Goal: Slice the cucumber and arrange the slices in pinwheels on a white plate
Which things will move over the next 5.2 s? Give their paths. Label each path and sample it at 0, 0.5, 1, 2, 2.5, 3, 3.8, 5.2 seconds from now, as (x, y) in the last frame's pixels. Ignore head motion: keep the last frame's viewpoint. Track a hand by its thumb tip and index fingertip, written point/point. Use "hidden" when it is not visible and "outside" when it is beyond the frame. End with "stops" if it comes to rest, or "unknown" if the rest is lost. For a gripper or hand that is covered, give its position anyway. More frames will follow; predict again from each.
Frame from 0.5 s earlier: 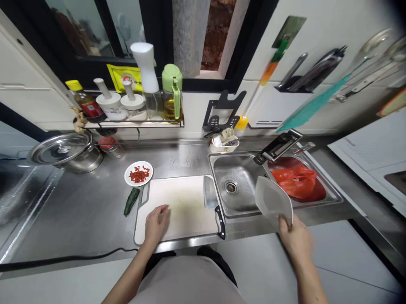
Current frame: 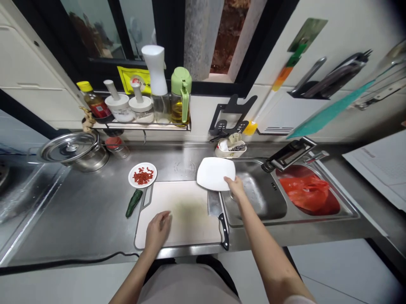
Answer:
white squarish plate: (216, 174) (196, 166) (192, 166) stops
dark green cucumber: (134, 203) (134, 203) (134, 203) (134, 203) (134, 203) (134, 203) (132, 199) (170, 213)
black-handled kitchen knife: (218, 212) (218, 212) (218, 212) (218, 212) (218, 212) (218, 212) (217, 212) (210, 206)
left hand: (169, 216)/(170, 212) (168, 218)/(169, 214) (167, 219)/(168, 215) (166, 217)/(168, 213) (164, 213)/(164, 210) (160, 205)/(159, 202) (136, 198)/(130, 192) (172, 214)/(175, 206)
right hand: (225, 177)/(226, 175) (204, 168)/(204, 165) (200, 167)/(201, 164) (197, 171)/(204, 174) (198, 170)/(206, 169) (213, 186)/(214, 184) (218, 214)/(223, 210) (210, 209)/(211, 212)

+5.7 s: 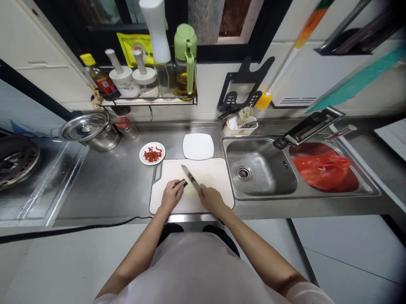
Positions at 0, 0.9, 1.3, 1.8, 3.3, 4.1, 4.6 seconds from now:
black-handled kitchen knife: (195, 184) (190, 184) (192, 186) (193, 188) (191, 188) (189, 184) (187, 182)
right hand: (200, 190)/(201, 190) (195, 191)/(196, 190) (197, 194)/(198, 193) (201, 197)/(199, 197) (196, 194)/(195, 194) (195, 191)/(194, 191) (193, 189)/(191, 189)

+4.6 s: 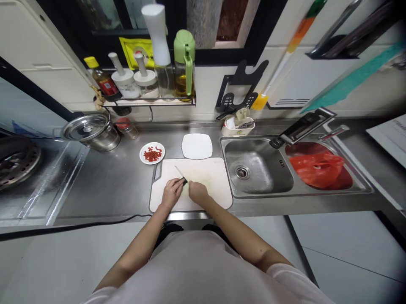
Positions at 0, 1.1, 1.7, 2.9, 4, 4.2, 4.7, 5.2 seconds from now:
black-handled kitchen knife: (187, 181) (188, 183) (188, 182) (200, 185) (204, 185) (205, 184) (210, 182) (210, 180)
round cucumber slice: hidden hidden hidden (192, 179) (187, 174) (174, 169) (166, 164) (167, 162)
left hand: (182, 185)/(185, 179) (181, 185)/(185, 179) (182, 185)/(185, 179) (176, 182)/(176, 176) (186, 173)/(185, 174) (173, 169)/(172, 169) (165, 163)/(165, 162) (165, 163)/(165, 160)
right hand: (192, 188)/(190, 187) (194, 189)/(192, 189) (194, 189)/(192, 188) (208, 190)/(205, 188) (209, 187)/(203, 178) (212, 187)/(208, 178) (216, 187)/(214, 178) (216, 185)/(214, 177)

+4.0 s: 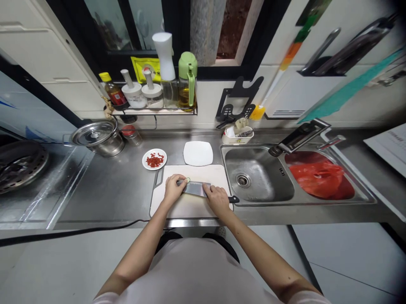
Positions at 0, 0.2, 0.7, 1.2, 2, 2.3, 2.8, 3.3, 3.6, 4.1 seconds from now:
black-handled kitchen knife: (204, 191) (205, 190) (210, 188) (210, 186) (209, 184) (198, 185) (191, 187) (189, 187) (189, 188) (198, 197)
round cucumber slice: (188, 180) (175, 174) (167, 170) stops
left hand: (187, 179)/(186, 179) (174, 174)/(173, 175) (166, 169)/(167, 168) (167, 168)/(166, 166) (173, 179)/(174, 177) (180, 187)/(183, 184) (184, 189)/(186, 185) stops
right hand: (209, 193)/(204, 184) (212, 194)/(209, 184) (217, 194)/(215, 185) (216, 191)/(215, 184) (214, 190)/(213, 184) (204, 192)/(205, 193) (197, 193)/(197, 194) (195, 194)/(195, 194) (196, 194)/(196, 195) (203, 203)/(202, 204)

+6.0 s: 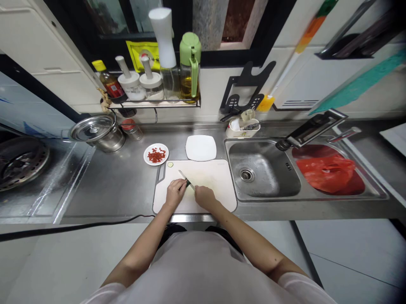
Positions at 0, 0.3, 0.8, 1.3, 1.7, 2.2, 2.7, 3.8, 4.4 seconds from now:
black-handled kitchen knife: (192, 186) (191, 186) (196, 190) (194, 186) (191, 184) (196, 190) (193, 187) (196, 189) (205, 185)
left hand: (186, 184)/(188, 182) (186, 184)/(188, 182) (186, 184)/(189, 182) (187, 184)/(190, 181) (187, 183)/(189, 181) (186, 184)/(189, 182) (186, 184)/(189, 182) (186, 184)/(188, 182) (186, 176)/(185, 171)
right hand: (197, 191)/(196, 192) (197, 191)/(196, 191) (203, 196)/(201, 196) (200, 192)/(198, 192) (197, 189)/(196, 189) (201, 195)/(200, 195) (199, 192)/(197, 192) (202, 195)/(201, 195) (212, 188)/(207, 180)

